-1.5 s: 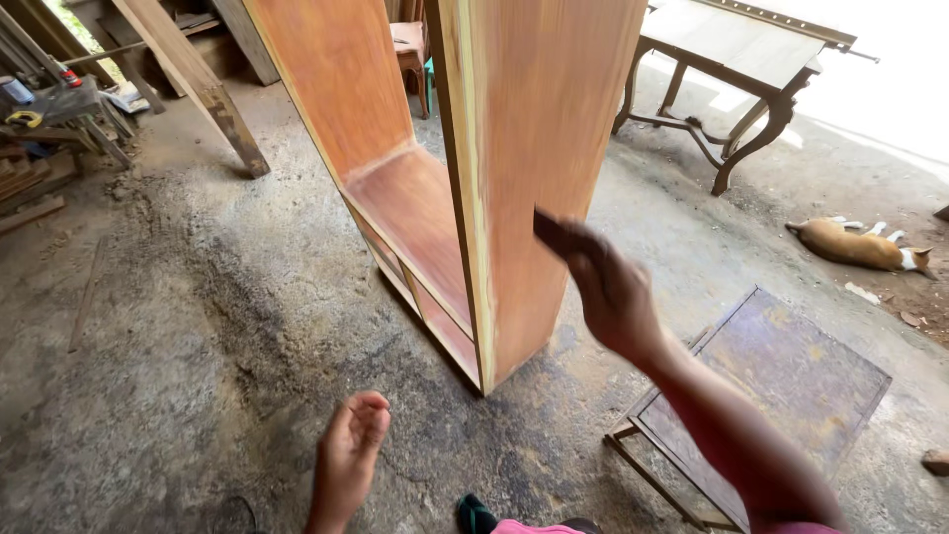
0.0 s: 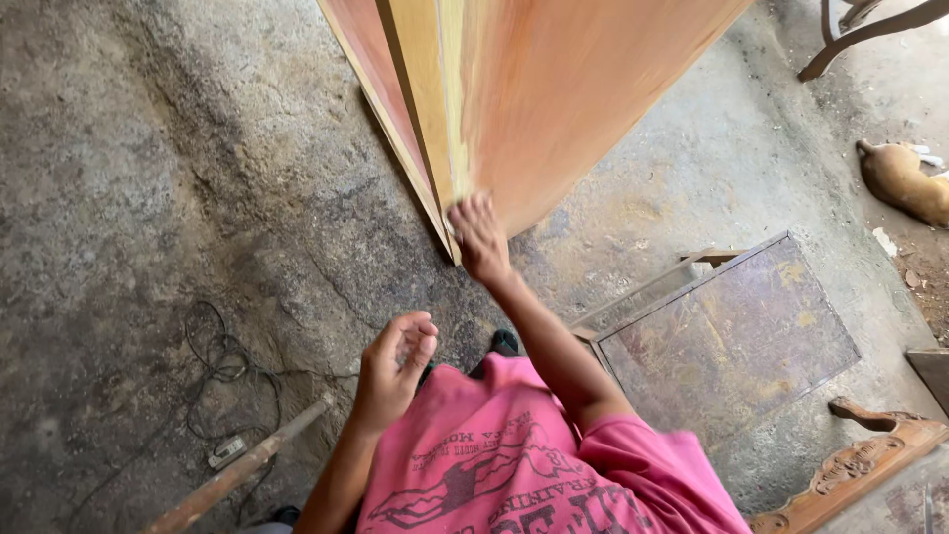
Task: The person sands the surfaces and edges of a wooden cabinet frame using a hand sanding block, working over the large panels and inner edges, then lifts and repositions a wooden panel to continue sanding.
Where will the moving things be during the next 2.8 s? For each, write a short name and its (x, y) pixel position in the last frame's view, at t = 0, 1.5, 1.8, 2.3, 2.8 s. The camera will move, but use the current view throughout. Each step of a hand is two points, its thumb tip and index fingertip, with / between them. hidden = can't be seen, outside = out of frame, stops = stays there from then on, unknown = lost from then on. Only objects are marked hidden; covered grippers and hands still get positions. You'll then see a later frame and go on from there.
folded reddish-brown sandpaper: hidden (315, 230) (234, 149) (229, 60) (252, 65)
left hand: (432, 340)/(429, 319) (293, 242)/(280, 242) (221, 164)/(203, 165) (225, 72)/(242, 69) (243, 56)/(248, 64)
right hand: (457, 224)/(455, 206) (323, 246)/(310, 237) (241, 151)/(233, 155) (229, 69)/(222, 60) (240, 64)/(263, 62)

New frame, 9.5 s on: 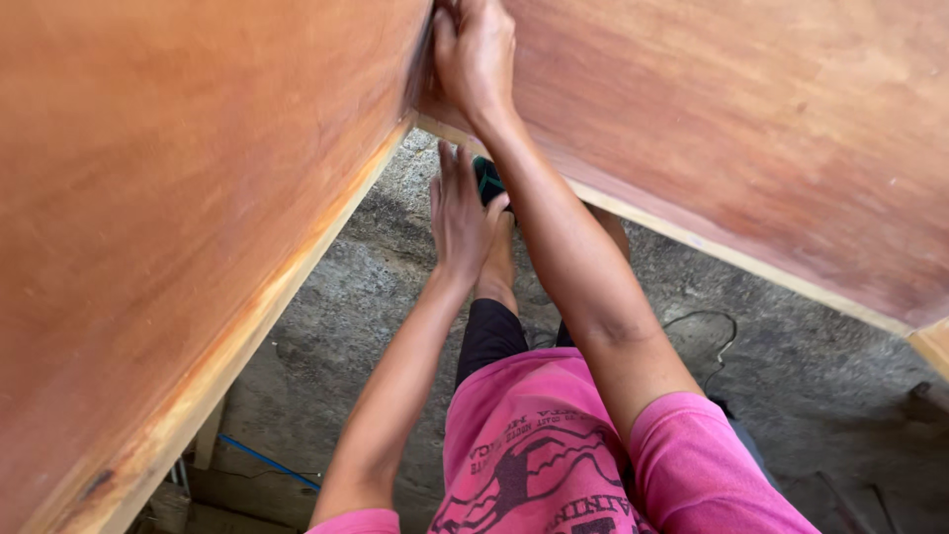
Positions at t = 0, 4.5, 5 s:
left hand: (508, 190)/(456, 130) (351, 180)/(335, 162) (352, 176)/(335, 158)

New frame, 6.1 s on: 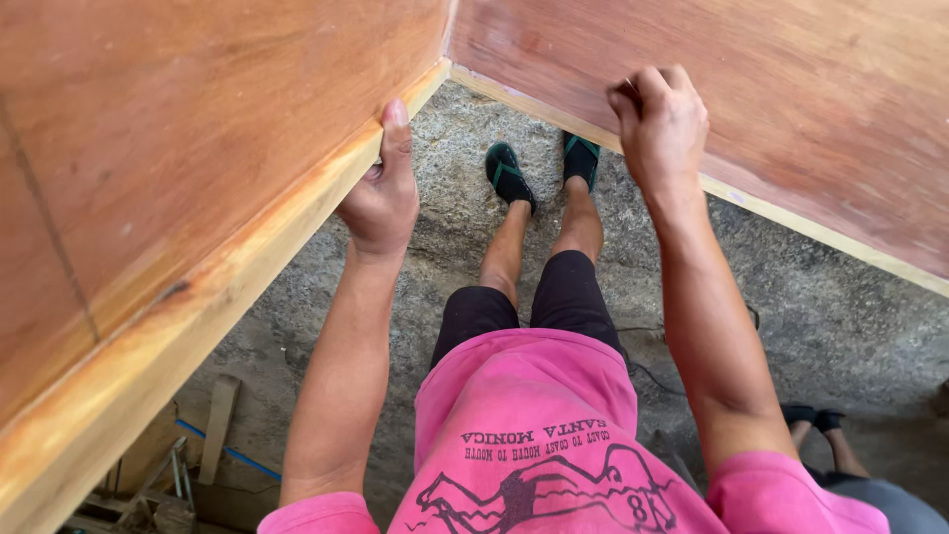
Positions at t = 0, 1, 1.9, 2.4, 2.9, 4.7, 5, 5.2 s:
folded reddish-brown sandpaper: hidden hidden (452, 50) (454, 49) (455, 51) hidden (451, 14) (453, 67)
left hand: (399, 116)/(384, 101) (397, 120)/(386, 108) (397, 123)/(377, 108) (396, 123)/(386, 110) (396, 125)/(377, 107) (355, 187)/(285, 154) (346, 165)/(287, 132) (352, 140)/(320, 112)

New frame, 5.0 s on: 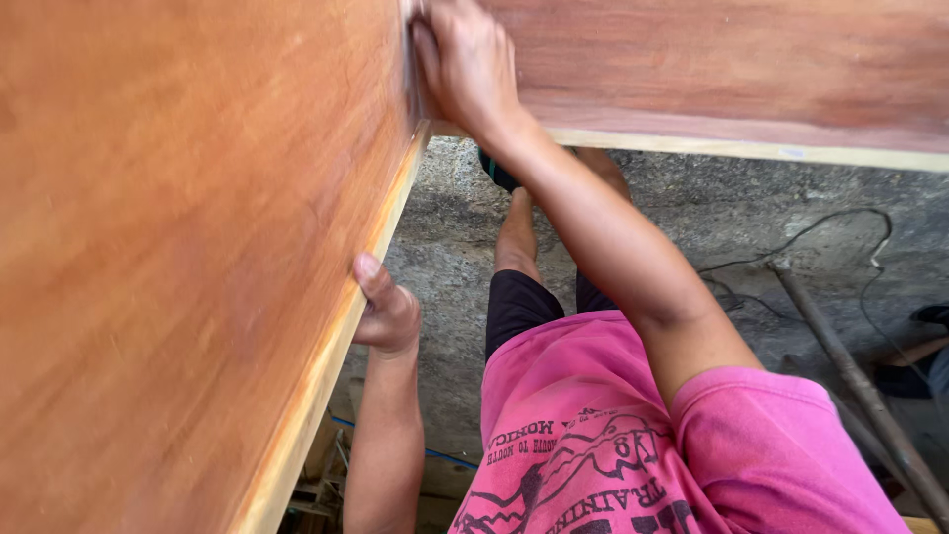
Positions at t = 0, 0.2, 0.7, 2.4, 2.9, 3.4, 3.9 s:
folded reddish-brown sandpaper: (421, 67) (440, 111) (514, 210) (572, 116) (846, 155) (453, 121) (676, 119)
left hand: (366, 259)/(310, 247) (364, 236)/(330, 220) (368, 212)/(356, 193) unknown
right hand: (414, 42)/(422, 42) (435, 105)/(442, 101) (507, 193)/(519, 173) (552, 126)/(555, 89) (787, 141)/(807, 119) (457, 143)/(432, 106) (644, 136)/(656, 107)

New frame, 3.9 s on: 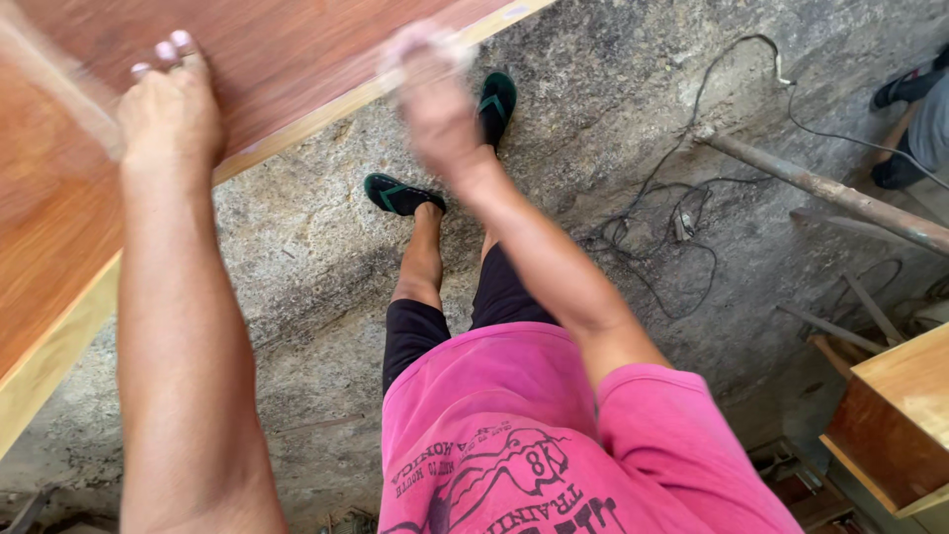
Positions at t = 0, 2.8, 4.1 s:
folded reddish-brown sandpaper: (424, 56) hidden outside
left hand: (186, 77)/(171, 25) outside outside
right hand: (411, 88)/(398, 57) outside outside

